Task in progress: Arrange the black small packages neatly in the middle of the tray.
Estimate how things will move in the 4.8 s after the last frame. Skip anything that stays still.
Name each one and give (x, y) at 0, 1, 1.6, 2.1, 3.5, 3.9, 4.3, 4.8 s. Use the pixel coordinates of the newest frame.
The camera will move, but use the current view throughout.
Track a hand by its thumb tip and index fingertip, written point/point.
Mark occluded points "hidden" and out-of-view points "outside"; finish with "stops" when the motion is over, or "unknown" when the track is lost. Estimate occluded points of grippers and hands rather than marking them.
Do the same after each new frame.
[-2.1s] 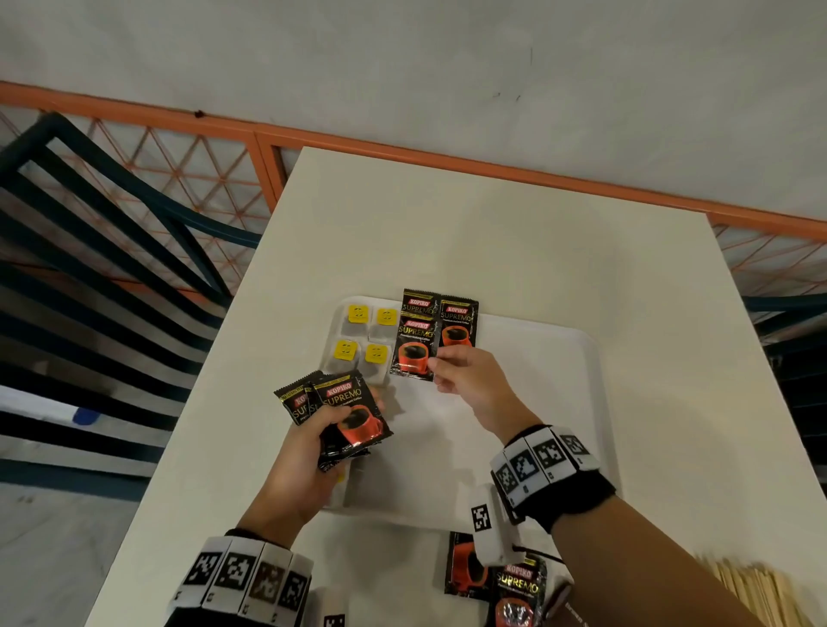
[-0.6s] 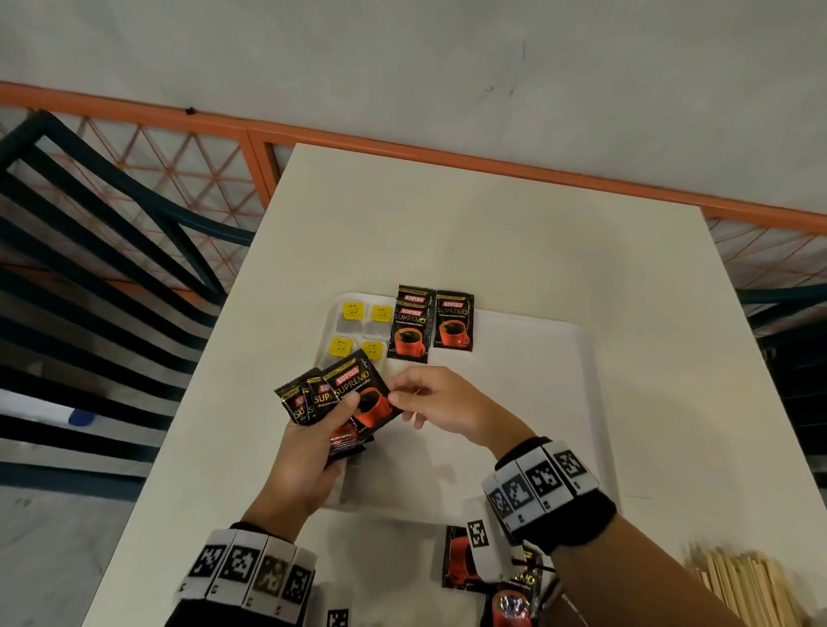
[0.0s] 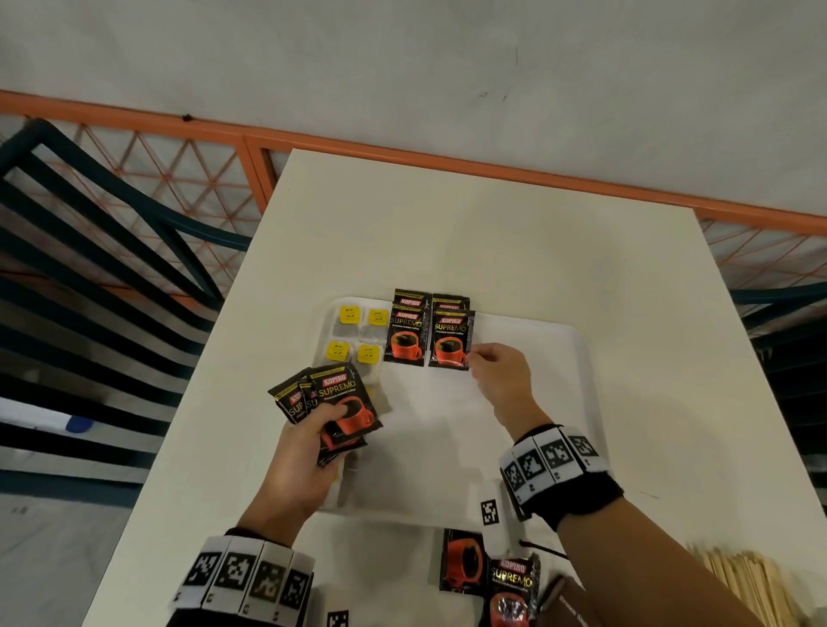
black coffee sachet: (345, 402) (374, 388) (399, 357) stops
black coffee sachet: hidden hidden (333, 406) (337, 404) (443, 365) stops
black coffee sachet: hidden hidden hidden hidden (346, 408) (356, 403) (364, 405) (399, 378)
bunch of black coffee sachets: (323, 410) (334, 409) (311, 410) (314, 408) (340, 419) (348, 415) (347, 421) hidden
left hand: (345, 409)/(346, 393) (365, 393)/(365, 374) (340, 413)/(341, 389) (335, 401)/(333, 381) (356, 406)/(360, 388) (367, 406)/(362, 381) (377, 413)/(365, 384) (315, 402)/(325, 396)
right hand: (472, 352)/(463, 349) (390, 394)/(386, 393) (413, 366)/(419, 358) (416, 370)/(425, 361) (458, 371)/(462, 363) (459, 366)/(467, 359) (394, 393)/(385, 393) (413, 385)/(418, 380)

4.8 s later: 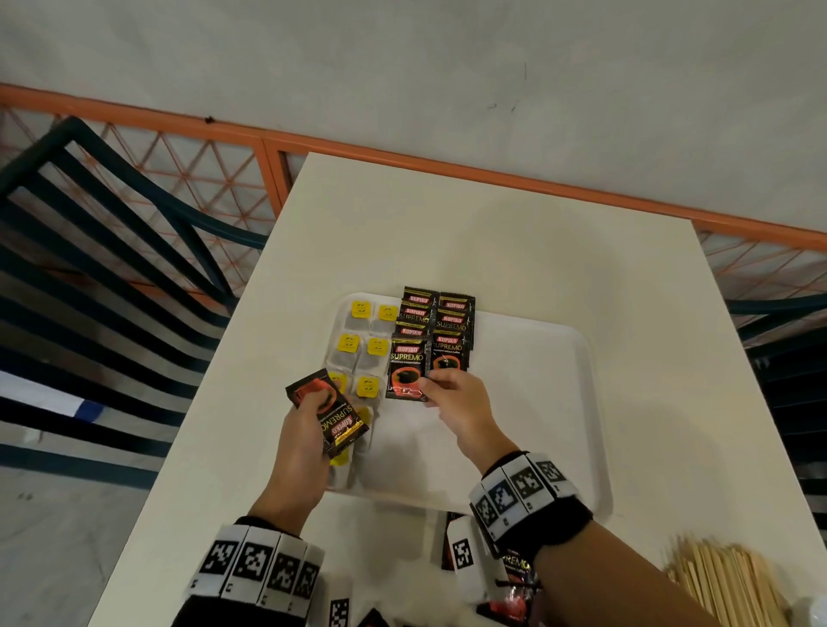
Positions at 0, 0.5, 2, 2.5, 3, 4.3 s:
black coffee sachet: (328, 412) (330, 411) (410, 414) (452, 378) (447, 374) (446, 375)
left hand: (328, 388)/(338, 382) (331, 388)/(338, 378) (398, 417)/(391, 408) outside/(403, 595) outside outside/(428, 592)
right hand: (421, 377)/(424, 372) (419, 369)/(428, 365) (413, 414)/(417, 403) (458, 374)/(467, 370) (454, 367)/(470, 366) outside/(485, 590)

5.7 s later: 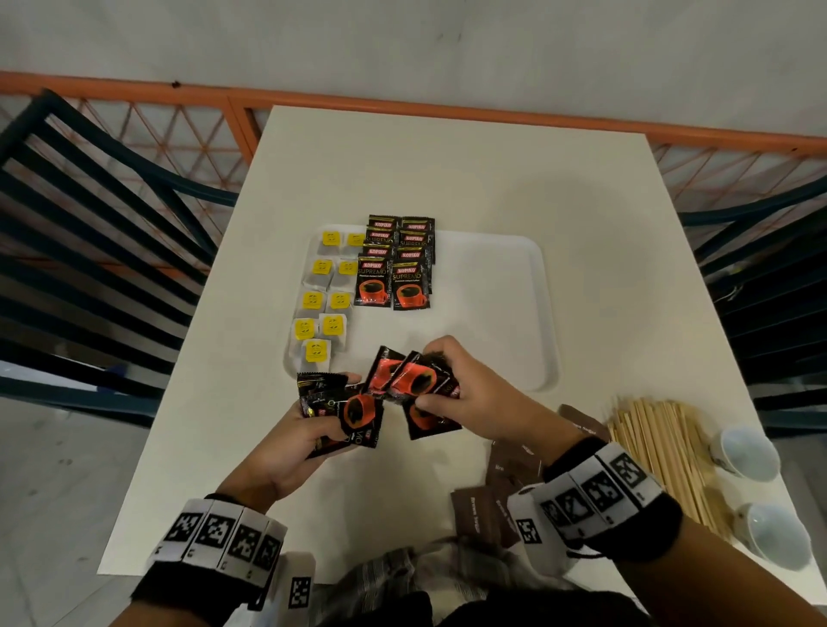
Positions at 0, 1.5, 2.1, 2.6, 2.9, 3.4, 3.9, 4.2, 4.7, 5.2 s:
bunch of black coffee sachets: (375, 403) (331, 366) (291, 357) (290, 356) (297, 352) (302, 356) (310, 351) (315, 357) (323, 354) (323, 351)
black coffee sachet: hidden (337, 331) (356, 292) (355, 281) (354, 279) (345, 256) stops
black coffee sachet: hidden hidden (279, 309) (274, 303) (281, 298) (311, 300) (366, 308) (402, 284) (398, 289) (382, 263)
black coffee sachet: hidden hidden hidden hidden hidden hidden (327, 336) (331, 341) (338, 337) (345, 330)
left hand: (354, 436)/(363, 388) (349, 363)/(365, 344) (302, 354)/(308, 324) (302, 353)/(306, 320) (314, 346)/(315, 319) (322, 350)/(330, 325) (339, 356)/(331, 323) (330, 360)/(333, 327) (337, 354)/(340, 321) (349, 345)/(344, 318)
right hand: (414, 397)/(419, 363) (374, 352)/(370, 348) (390, 309)/(389, 310) (382, 291)/(388, 296) (386, 285)/(394, 293) (342, 333)/(352, 320) (389, 335)/(391, 337) (426, 304)/(426, 307) (421, 304)/(436, 301) (363, 322)/(368, 323)

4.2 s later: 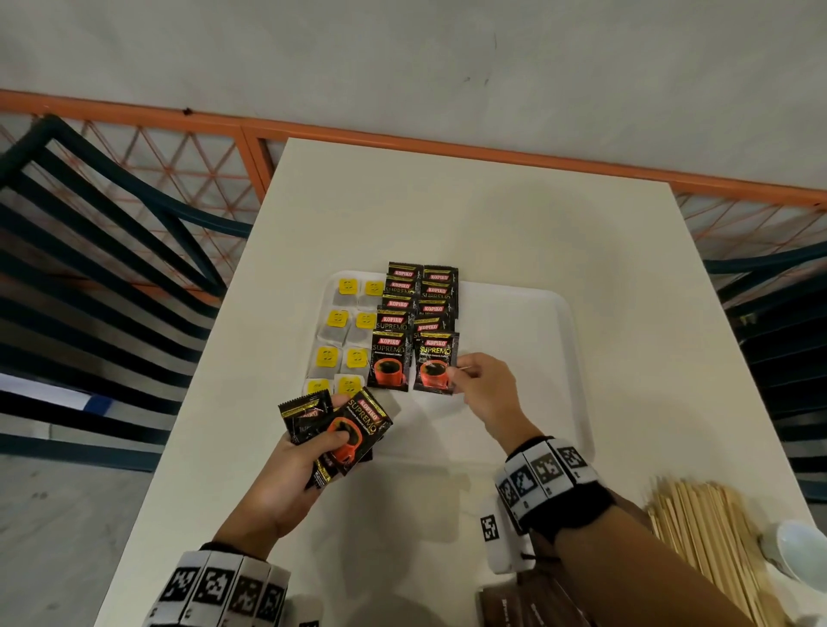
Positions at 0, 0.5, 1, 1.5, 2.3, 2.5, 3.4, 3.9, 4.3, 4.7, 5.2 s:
bunch of black coffee sachets: (331, 432) (340, 429) (340, 426) (331, 446) (323, 433) (326, 425) (350, 444) (332, 437) (347, 433) (359, 436) hidden
black coffee sachet: (355, 427) (363, 422) (372, 413) (390, 398) (385, 385) stops
black coffee sachet: hidden hidden hidden (349, 444) (338, 424) (343, 415) (391, 461) (426, 386) (428, 389) (428, 377) (428, 377)
black coffee sachet: hidden hidden hidden hidden hidden hidden hidden (343, 444) (358, 434) (378, 430) (419, 444)
black coffee sachet: hidden hidden hidden hidden hidden hidden hidden (311, 421) (325, 414) (351, 453) (348, 453)
left hand: (349, 436)/(353, 399) (357, 431)/(361, 393) (372, 424)/(364, 387) (363, 465)/(362, 410) (351, 442)/(345, 397) (348, 426)/(345, 386) (377, 447)/(379, 416) (343, 442)/(355, 413) (357, 430)/(361, 400) (376, 425)/(383, 408) (342, 446)/(363, 426)
right hand: (450, 367)/(450, 369) (444, 365)/(459, 361) (387, 397)/(390, 393) (399, 403)/(403, 377) (394, 371)/(409, 342) (382, 382)/(388, 411) (406, 438)/(403, 433) (441, 397)/(444, 393) (434, 388)/(447, 395) (394, 434)/(393, 431) (441, 396)/(429, 420)

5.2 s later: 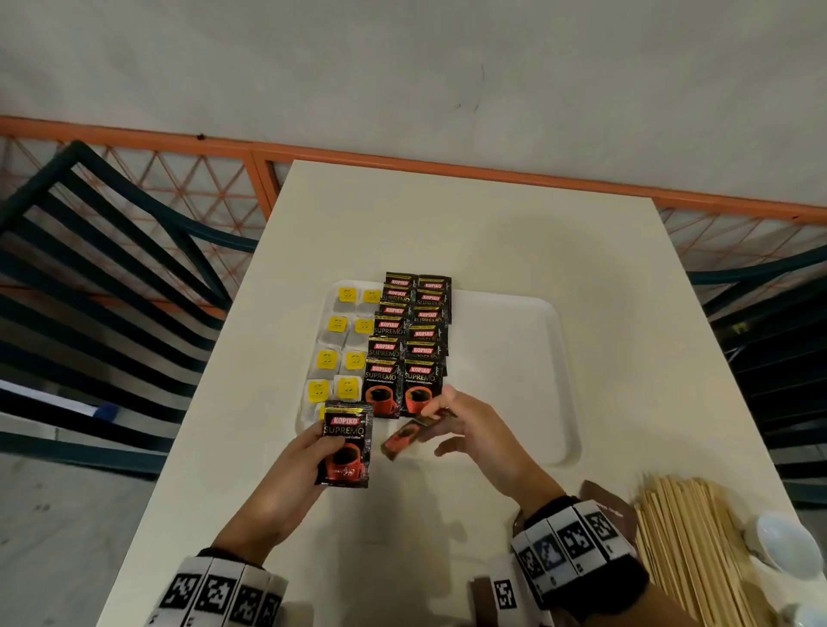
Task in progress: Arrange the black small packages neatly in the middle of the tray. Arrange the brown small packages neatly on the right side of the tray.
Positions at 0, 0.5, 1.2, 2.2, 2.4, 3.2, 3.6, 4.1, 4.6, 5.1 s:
black coffee sachet: (411, 433) (424, 422) stops
black coffee sachet: (345, 445) (366, 423) (378, 419) (369, 409) stops
bunch of brown sugar packets: (515, 601) (515, 601) (515, 601) (561, 579) (566, 577) (516, 535) (488, 521) (418, 535) (431, 536) (495, 513)
left hand: (340, 439)/(360, 421) (357, 419)/(362, 416) (372, 416)/(361, 398) (510, 620)/(503, 558) (513, 600)/(506, 572) (515, 475)/(529, 489) (523, 481)/(526, 467) (431, 531)/(445, 496) (443, 524)/(456, 496) (480, 473)/(505, 472)
right hand: (431, 389)/(421, 413) (429, 410)/(433, 386) (423, 402)/(424, 377) (596, 602)/(577, 500) (588, 587)/(575, 502) (548, 474)/(543, 451) (469, 527)/(460, 451) (502, 614)/(493, 496) (507, 609)/(478, 571) (483, 494)/(484, 456)

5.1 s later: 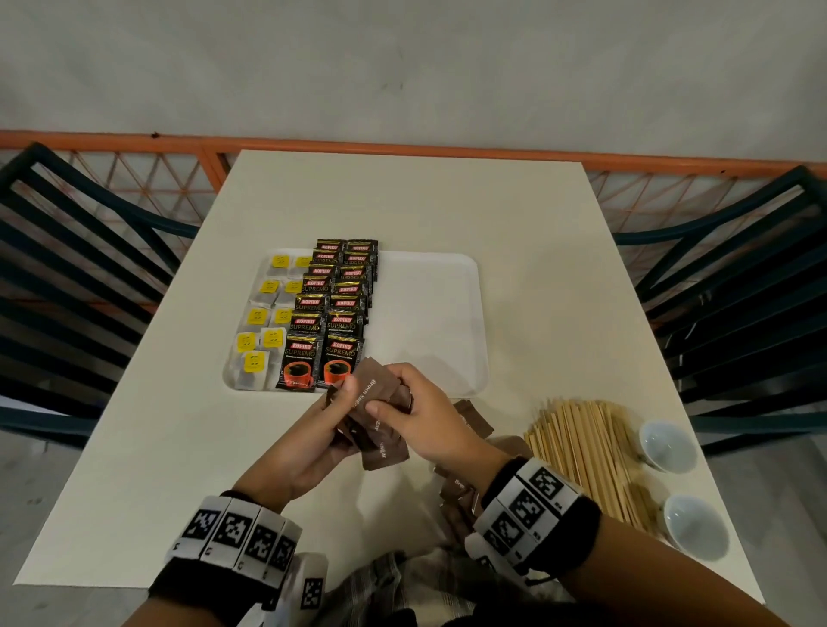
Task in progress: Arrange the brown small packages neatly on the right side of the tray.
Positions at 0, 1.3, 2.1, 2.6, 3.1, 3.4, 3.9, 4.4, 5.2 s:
bunch of brown sugar packets: (372, 414) (302, 377) (295, 359) (295, 328) (288, 327) (294, 320) (307, 313) (314, 322) (290, 315)
brown sugar packet: hidden hidden (329, 323) (390, 257) (385, 241) (385, 241) (371, 220) stops
brown sugar packet: hidden hidden (312, 356) (307, 326) (298, 324) (307, 318) (322, 309) (326, 303) (399, 254)
left hand: (355, 378)/(389, 385) (305, 370)/(336, 361) (318, 356)/(332, 329) (308, 322)/(318, 298) (301, 322)/(311, 300) (308, 317)/(320, 294) (318, 306)/(330, 289) (335, 316)/(343, 306) (294, 299)/(317, 290)
right hand: (367, 402)/(372, 373) (283, 414)/(305, 346) (337, 341)/(351, 341) (405, 264)/(403, 264) (398, 244)/(395, 241) (399, 242)/(398, 237) (343, 265)/(348, 276) (318, 287)/(314, 273) (410, 250)/(406, 246)

